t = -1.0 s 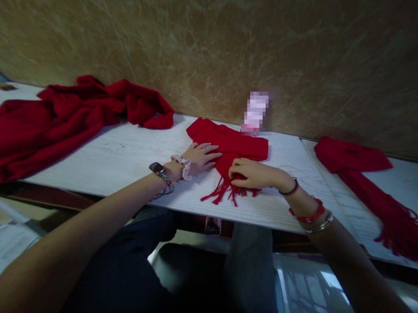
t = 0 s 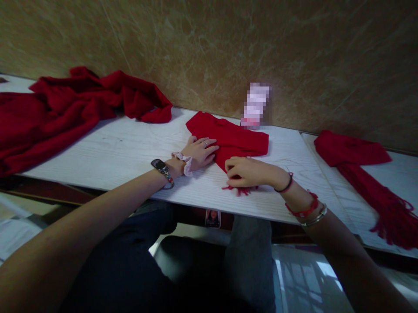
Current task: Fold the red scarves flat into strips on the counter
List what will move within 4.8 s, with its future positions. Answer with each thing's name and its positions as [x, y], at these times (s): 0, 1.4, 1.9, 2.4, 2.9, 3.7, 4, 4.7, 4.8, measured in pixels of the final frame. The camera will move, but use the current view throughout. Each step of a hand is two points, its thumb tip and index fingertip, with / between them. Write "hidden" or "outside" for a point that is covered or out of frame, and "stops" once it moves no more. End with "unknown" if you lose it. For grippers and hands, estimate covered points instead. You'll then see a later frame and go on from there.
left hand: [213, 155]/[218, 148] [211, 154]/[217, 149] [210, 154]/[217, 149] [211, 155]/[216, 148] [209, 150]/[214, 137] [207, 157]/[223, 157] [211, 160]/[225, 157] [199, 160]/[216, 158] [199, 161]/[217, 157]
right hand: [226, 183]/[234, 186] [232, 185]/[233, 182] [238, 167]/[236, 166] [246, 162]/[243, 164] [232, 177]/[231, 169] [248, 148]/[247, 136] [247, 147]/[245, 138] [248, 141]/[247, 130] [240, 145]/[237, 135]

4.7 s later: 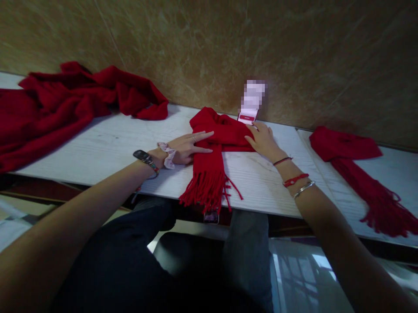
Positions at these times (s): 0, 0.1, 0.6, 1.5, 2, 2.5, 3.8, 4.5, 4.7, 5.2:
red fringed scarf: [219, 143] [220, 143] [217, 139] [221, 143] [223, 166] [218, 169] [231, 151] [234, 152] [236, 152] [233, 150]
left hand: [196, 156]/[213, 154] [197, 158]/[214, 153] [190, 148]/[205, 137] [191, 137]/[203, 133] [199, 135]/[203, 134] [201, 132]/[203, 133] [217, 149]/[226, 141] [226, 154]/[237, 147] [222, 156]/[235, 152] [222, 148]/[230, 142]
right hand: [245, 137]/[244, 126] [237, 141]/[234, 131] [225, 156]/[210, 154] [230, 158]/[212, 161] [217, 155]/[198, 159] [206, 156]/[198, 159] [262, 140]/[255, 134] [262, 138]/[262, 141] [263, 138]/[263, 141] [253, 153]/[244, 146]

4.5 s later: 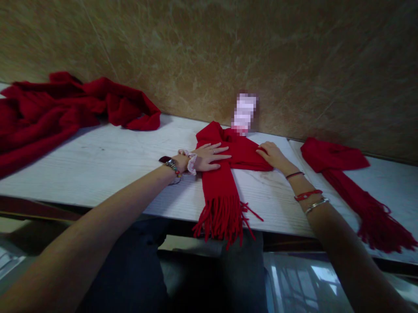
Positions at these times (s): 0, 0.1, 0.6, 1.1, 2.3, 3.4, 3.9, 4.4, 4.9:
red fringed scarf: [227, 163] [230, 163] [226, 162] [224, 162] [225, 165] [226, 167] [229, 169] [237, 171] [238, 171]
left hand: [219, 166]/[230, 159] [215, 168]/[228, 163] [214, 160]/[223, 154] unknown
right hand: [256, 150]/[255, 152] [256, 150]/[257, 152] [246, 165]/[237, 158] [254, 162]/[239, 155] [260, 166]/[247, 164] [249, 172]/[235, 169] [248, 173]/[238, 171] [255, 160]/[250, 149] [260, 163]/[254, 152]

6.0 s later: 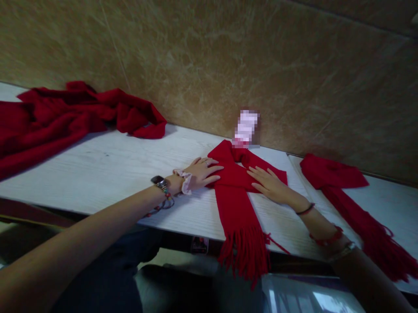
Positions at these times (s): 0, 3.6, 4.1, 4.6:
red fringed scarf: [234, 184] [261, 182] [255, 184] [245, 177]
right hand: [253, 182]/[245, 171] [296, 199]/[292, 199] [272, 171]/[277, 165] [261, 160]/[262, 153]

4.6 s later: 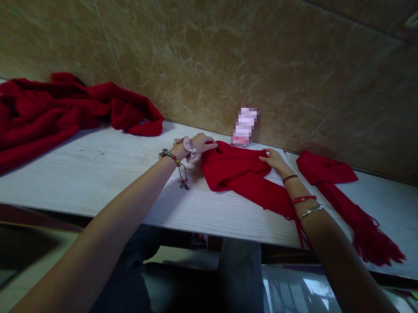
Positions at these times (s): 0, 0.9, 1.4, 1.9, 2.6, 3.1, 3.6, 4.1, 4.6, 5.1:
red fringed scarf: [244, 174] [241, 175] [233, 179] [227, 171] [229, 175] [235, 173] [233, 175] stops
right hand: [260, 158]/[260, 151] [250, 181]/[249, 173] [233, 176]/[220, 172] [227, 187]/[216, 176] [240, 173]/[232, 166] [244, 169]/[233, 166] [248, 170]/[240, 169] [257, 172]/[249, 174] [250, 154]/[249, 151] [255, 158]/[254, 155]

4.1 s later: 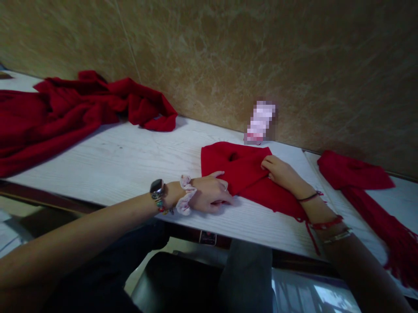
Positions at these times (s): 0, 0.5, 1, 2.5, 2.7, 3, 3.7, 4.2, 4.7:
red fringed scarf: [247, 177] [245, 176] [246, 177] [253, 169] [234, 167] [236, 166] [237, 173] [235, 175] [232, 171]
left hand: [217, 205]/[232, 208] [209, 156]/[201, 144] [208, 158]/[207, 150] [239, 171]/[240, 172] [219, 178]/[225, 181] [211, 161]/[223, 161] [222, 165]/[227, 149] [229, 172]/[236, 159] [216, 162]/[231, 152]
right hand: [272, 172]/[263, 174] [264, 152]/[263, 149] [269, 157]/[268, 153] unknown

